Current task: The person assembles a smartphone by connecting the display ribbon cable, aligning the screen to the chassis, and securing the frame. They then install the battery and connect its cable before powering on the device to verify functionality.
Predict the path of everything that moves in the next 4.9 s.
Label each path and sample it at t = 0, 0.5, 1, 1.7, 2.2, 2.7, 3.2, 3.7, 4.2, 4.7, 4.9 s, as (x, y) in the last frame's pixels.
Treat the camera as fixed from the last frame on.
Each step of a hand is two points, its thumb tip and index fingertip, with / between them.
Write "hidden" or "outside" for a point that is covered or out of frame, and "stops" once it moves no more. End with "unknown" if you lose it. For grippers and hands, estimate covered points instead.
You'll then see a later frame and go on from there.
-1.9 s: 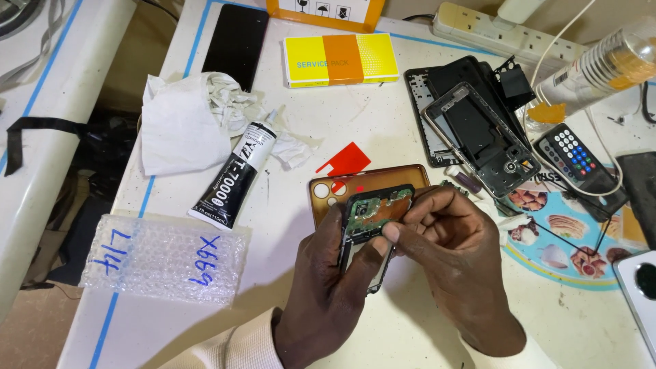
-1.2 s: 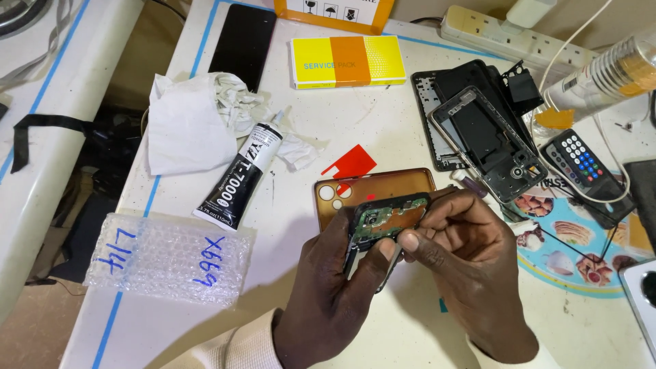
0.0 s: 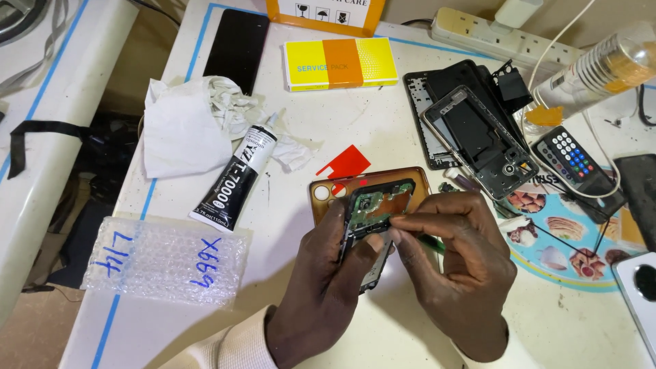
black Infinix smartphone: (369, 235) (374, 233) (376, 235) (372, 243) (364, 242) (343, 212) (326, 216) (330, 218) (356, 203) (373, 224) (382, 227)
left hand: (376, 233)/(393, 203) (381, 236)/(395, 212) (376, 235)/(396, 204) (372, 227)/(395, 201) (361, 217)/(377, 193) (341, 186)/(354, 163) (328, 185)/(365, 168) (354, 247)/(367, 221) (386, 235)/(360, 151) (394, 259)/(377, 166) (403, 266)/(392, 174)
right hand: (394, 230)/(401, 216) (398, 228)/(413, 220) (396, 230)/(427, 194) (395, 233)/(414, 200) (398, 226)/(402, 194) (367, 248)/(386, 213) (360, 254)/(381, 220) (329, 275)/(341, 237) (390, 244)/(392, 220) (414, 239)/(403, 226) (414, 243)/(408, 237)

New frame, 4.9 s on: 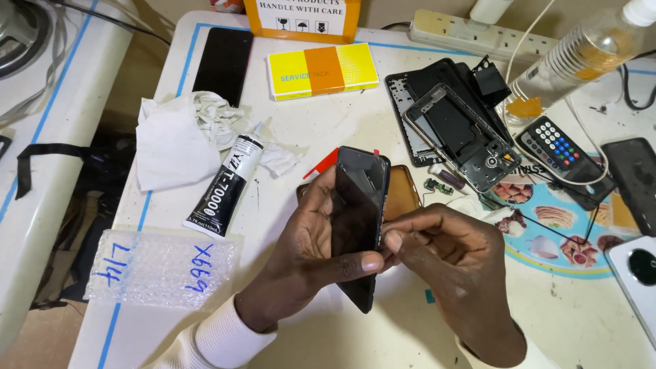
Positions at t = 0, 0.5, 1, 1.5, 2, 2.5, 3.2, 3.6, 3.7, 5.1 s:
black Infinix smartphone: (359, 225) (363, 228) (361, 226) (359, 224) (333, 208) (332, 209) (332, 212) (332, 212) (332, 212) (326, 195)
left hand: (376, 261)/(367, 173) (385, 265)/(375, 171) (385, 263)/(360, 162) (379, 261)/(346, 165) (358, 232)/(327, 144) (357, 232)/(316, 139) (359, 234)/(318, 141) (359, 232)/(321, 143) (359, 230)/(320, 141) (345, 211)/(307, 141)
right hand: (391, 238)/(387, 234) (390, 241)/(395, 243) (389, 242)/(397, 243) (387, 238)/(395, 241) (363, 207)/(371, 211) (363, 210)/(369, 211) (361, 210)/(368, 212) (362, 210)/(368, 212) (362, 211)/(368, 212) (378, 195)/(364, 190)

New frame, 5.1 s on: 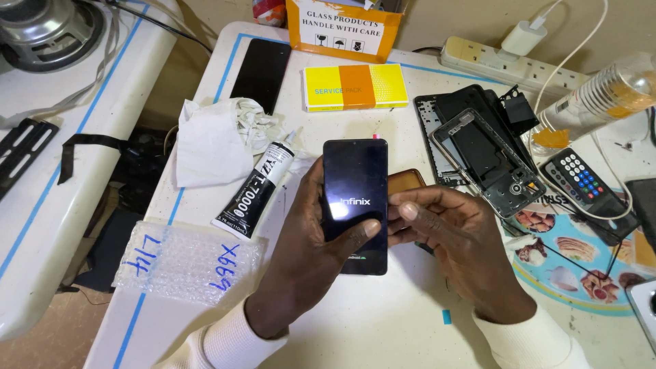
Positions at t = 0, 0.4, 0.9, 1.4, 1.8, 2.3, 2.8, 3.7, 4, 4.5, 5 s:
black Infinix smartphone: (356, 206) (381, 223) (374, 206) (377, 200) (381, 202) (404, 234) (420, 280) (412, 275) (409, 268) (401, 252) (390, 230)
left hand: (377, 223)/(341, 153) (354, 203)/(373, 186) (343, 191)/(356, 195) (382, 250)/(370, 178) (385, 253)/(378, 184) (382, 222)/(404, 193) (407, 260)/(413, 280) (401, 250)/(414, 264) (393, 239)/(386, 268) (382, 228)/(389, 251) (365, 214)/(389, 219)
right hand: (406, 210)/(391, 204) (410, 215)/(409, 204) (412, 238)/(413, 197) (415, 274)/(426, 242) (428, 257)/(427, 253) (434, 238)/(446, 206) (449, 225)/(440, 198) (456, 226)/(438, 200) (466, 217)/(461, 211) (467, 219)/(459, 215) (420, 233)/(416, 236)

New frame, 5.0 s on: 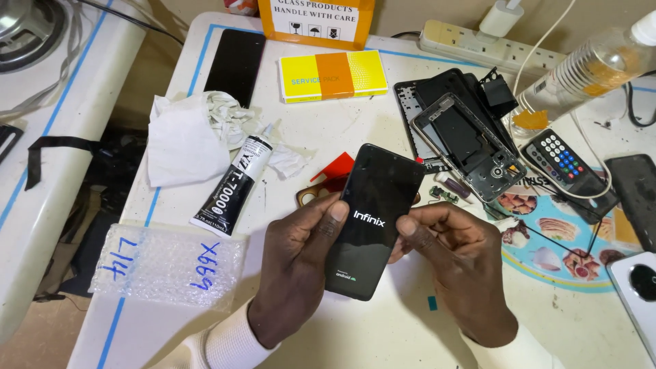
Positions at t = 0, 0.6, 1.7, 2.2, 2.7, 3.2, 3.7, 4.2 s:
black Infinix smartphone: (370, 221) (369, 206) (369, 179) (347, 187) (310, 196) (330, 210) (358, 233) (361, 239)
left hand: (342, 207)/(367, 211) (337, 199)/(351, 215) (363, 244)/(354, 171) (355, 226)/(345, 179) (347, 212)/(327, 188) (370, 236)/(348, 178) (395, 270)/(371, 196) (397, 271)/(383, 216)
right hand: (401, 224)/(398, 227) (402, 230)/(396, 210) (415, 223)/(412, 186) (388, 243)/(395, 214) (353, 258)/(373, 234) (397, 231)/(389, 217) (394, 228)/(400, 247) (394, 238)/(391, 227)

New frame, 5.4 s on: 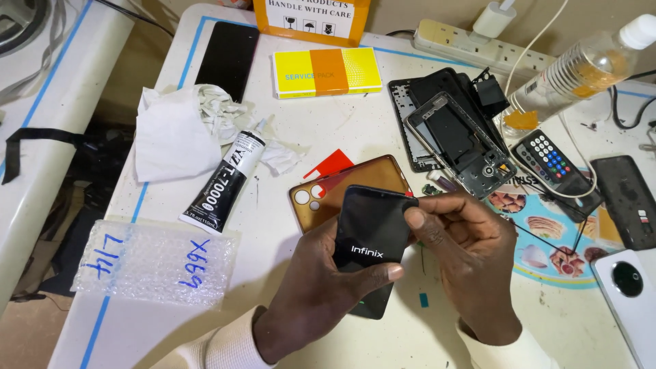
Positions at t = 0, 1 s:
left hand: (398, 269)/(384, 238) (338, 199)/(377, 208)
right hand: (412, 216)/(414, 208) (398, 218)/(391, 211)

